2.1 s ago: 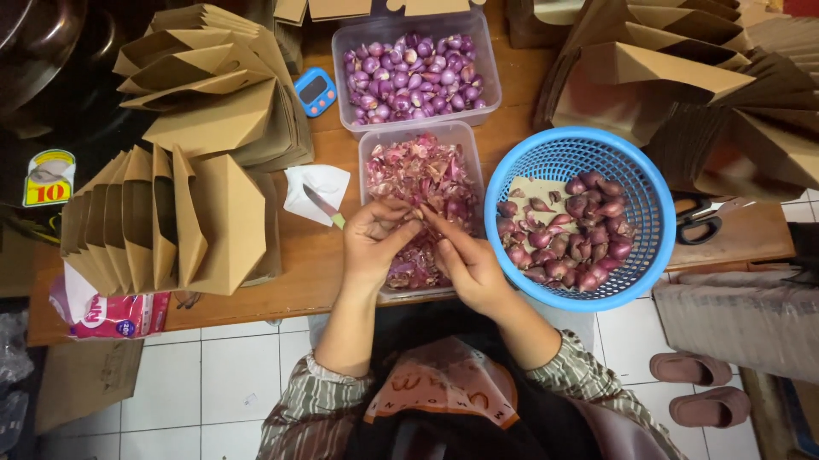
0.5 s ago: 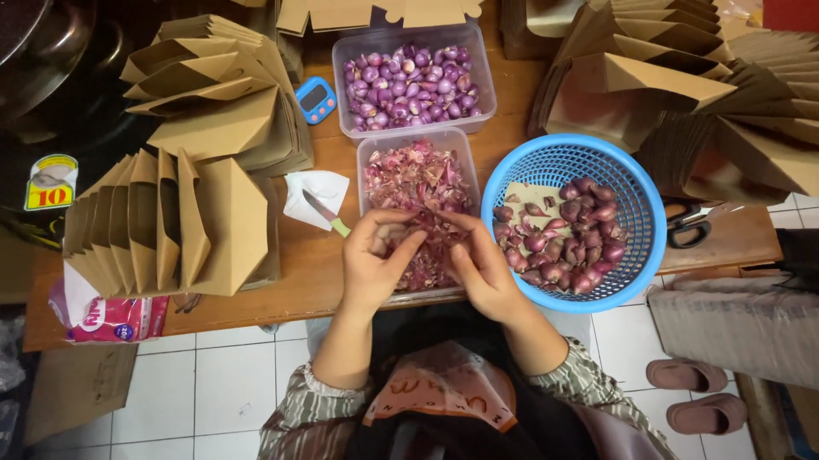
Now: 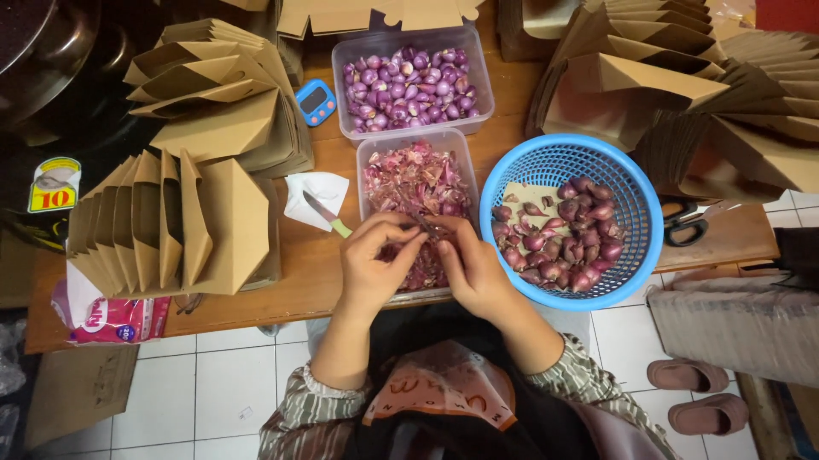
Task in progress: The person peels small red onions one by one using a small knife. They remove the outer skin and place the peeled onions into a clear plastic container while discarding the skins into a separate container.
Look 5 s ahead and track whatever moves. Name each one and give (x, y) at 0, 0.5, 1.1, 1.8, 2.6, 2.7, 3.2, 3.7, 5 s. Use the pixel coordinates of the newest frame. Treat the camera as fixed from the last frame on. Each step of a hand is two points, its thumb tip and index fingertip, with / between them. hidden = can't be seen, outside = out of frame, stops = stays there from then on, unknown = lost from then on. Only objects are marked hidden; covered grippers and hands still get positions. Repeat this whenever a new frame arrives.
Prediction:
small knife with red handle: (438, 231) (425, 220) (426, 244) (434, 237) (458, 217) (455, 217) (609, 213) (594, 215) (426, 237)
tiny red onion: (418, 229) (419, 232) (411, 240) (423, 240) (386, 193) (377, 127) hidden hidden hidden
left hand: (425, 234)/(414, 236) (420, 236)/(412, 244) (413, 242)/(406, 250) (425, 241)/(421, 253) (404, 194)/(393, 187) (391, 142)/(383, 124) (533, 236)/(537, 214) (538, 253)/(549, 230) (415, 229)/(395, 217)
right hand: (447, 243)/(429, 221) (449, 235)/(427, 230) (443, 260)/(418, 230) (457, 251)/(431, 233) (469, 234)/(454, 194) (471, 231)/(457, 183) (575, 218)/(600, 228) (579, 210)/(583, 221) (437, 248)/(413, 216)

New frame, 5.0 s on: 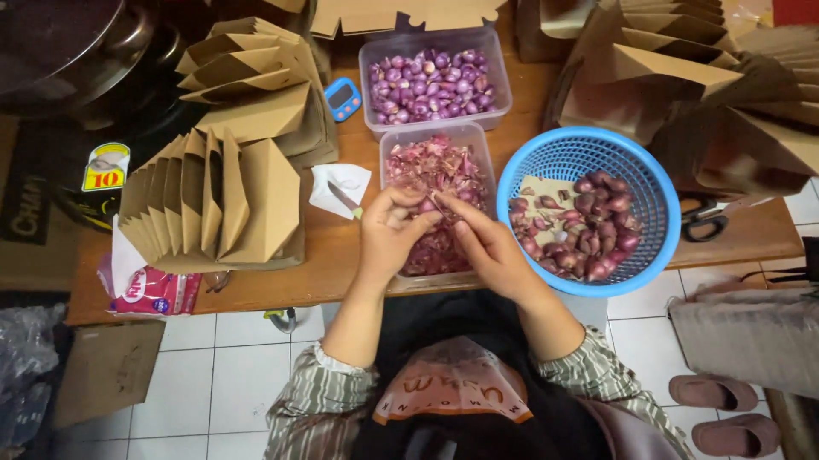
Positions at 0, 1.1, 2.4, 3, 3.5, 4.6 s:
small knife with red handle: (448, 217) (450, 212) (456, 213) (472, 197) (436, 218) (437, 209)
left hand: (436, 215)/(417, 203) (435, 218)/(433, 197) (427, 214)/(431, 197) (408, 216)/(417, 199) (431, 221)/(424, 200) (422, 213)/(419, 202)
right hand: (458, 228)/(436, 197) (475, 220)/(453, 199) (476, 220)/(453, 200) (489, 205)/(469, 183) (453, 228)/(435, 196) (455, 227)/(434, 206)

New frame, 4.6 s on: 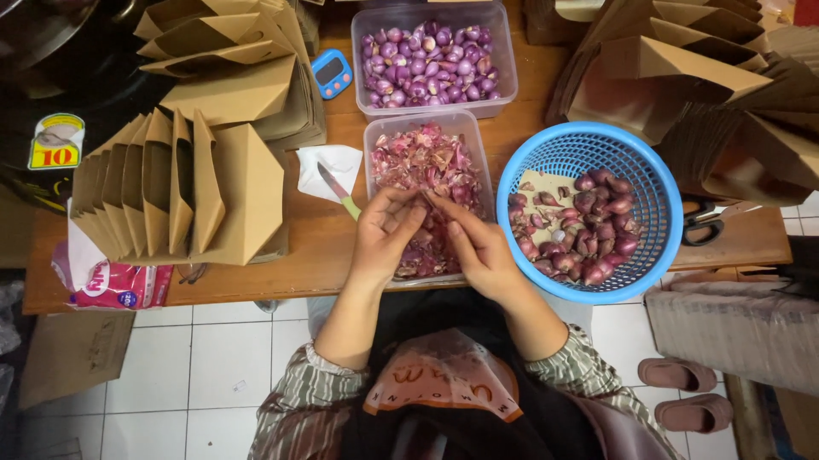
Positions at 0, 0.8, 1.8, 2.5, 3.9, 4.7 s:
small knife with red handle: (436, 210) (450, 195) (456, 191) (460, 189) (443, 205) (463, 185)
left hand: (420, 211)/(417, 198) (422, 202)/(420, 181) (433, 224)/(427, 196) (418, 210)/(422, 187) (424, 206)/(419, 186) (411, 205)/(412, 181)
right hand: (455, 229)/(433, 206) (470, 212)/(451, 194) (475, 205)/(456, 185) (481, 205)/(462, 184) (460, 218)/(441, 194) (481, 203)/(463, 178)

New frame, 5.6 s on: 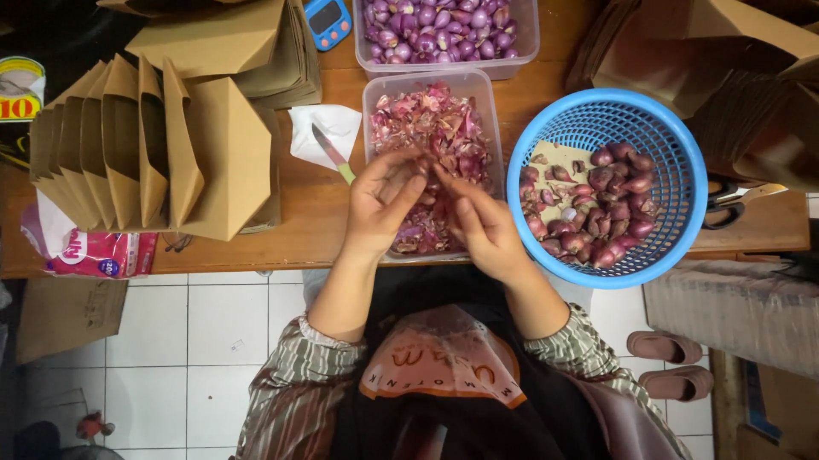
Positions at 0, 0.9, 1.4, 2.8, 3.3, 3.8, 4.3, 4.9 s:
small knife with red handle: (442, 176) (447, 177) (470, 157) (441, 177) (453, 169) (451, 175) (456, 167) (440, 179)
left hand: (421, 177)/(416, 148) (423, 182)/(420, 153) (407, 182)/(414, 150) (420, 182)/(411, 157) (420, 183)/(418, 156) (423, 181)/(415, 157) (422, 190)/(411, 166) (427, 190)/(415, 160)
right hand: (461, 202)/(438, 177) (469, 198)/(445, 174) (488, 179)/(470, 150) (455, 208)/(435, 173) (473, 190)/(454, 164) (458, 210)/(451, 163) (475, 188)/(456, 163) (466, 204)/(442, 179)

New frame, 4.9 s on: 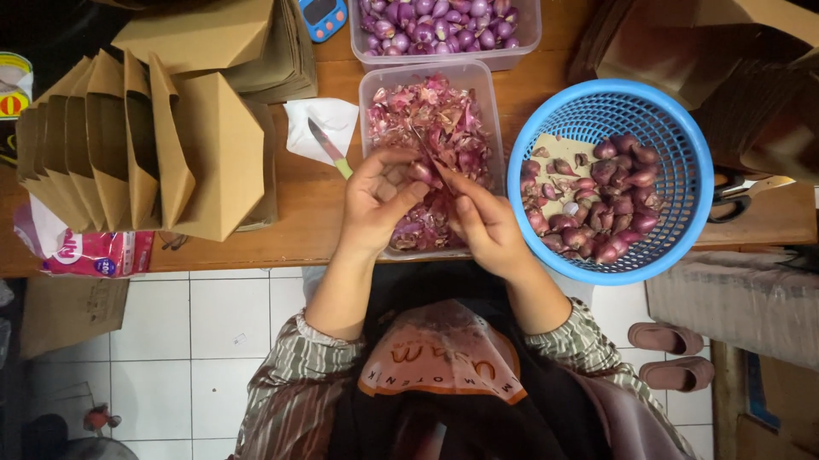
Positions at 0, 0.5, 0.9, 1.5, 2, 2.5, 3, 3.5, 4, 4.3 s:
small knife with red handle: (439, 175) (441, 175) (446, 175) (470, 155) (442, 176) (441, 177) (450, 180) (462, 157) (450, 168) (464, 155)
left hand: (425, 186)/(413, 155) (427, 185)/(413, 156) (423, 178)/(415, 148) (408, 174)/(404, 138) (418, 179)/(408, 159) (416, 174)/(404, 159) (419, 170)/(409, 152) (424, 178)/(417, 146) (427, 180)/(417, 146) (419, 178)/(413, 145)
right hand: (465, 201)/(441, 175) (463, 206)/(439, 173) (467, 198)/(443, 171) (491, 178)/(471, 149) (459, 208)/(437, 170) (457, 208)/(439, 172) (465, 196)/(444, 173) (483, 180)/(461, 155) (465, 193)/(443, 166) (484, 185)/(461, 163)

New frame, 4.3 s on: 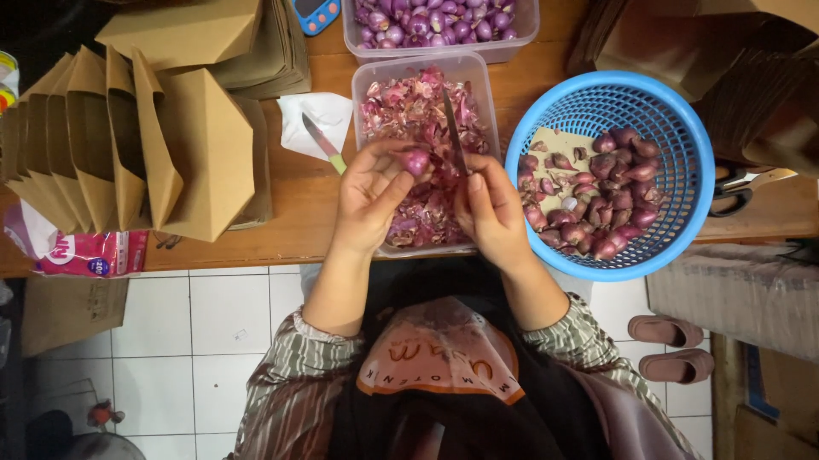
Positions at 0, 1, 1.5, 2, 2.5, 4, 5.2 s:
small knife with red handle: (458, 151) (444, 163) (444, 164) (442, 164) (447, 160) (446, 176) (434, 194)
small round red onion: (415, 161) (418, 159) (421, 161) (419, 161) (422, 164) (416, 162) (403, 181)
left hand: (413, 174)/(406, 140) (413, 172)/(407, 142) (415, 173)/(410, 145) (416, 174)/(407, 148) (417, 176)/(412, 149) (413, 170)/(401, 150) (427, 203)/(409, 181)
right hand: (479, 181)/(455, 159) (453, 197)/(436, 154) (460, 198)/(438, 162) (458, 198)/(434, 162) (469, 189)/(449, 165) (457, 200)/(445, 164) (462, 214)/(436, 175)

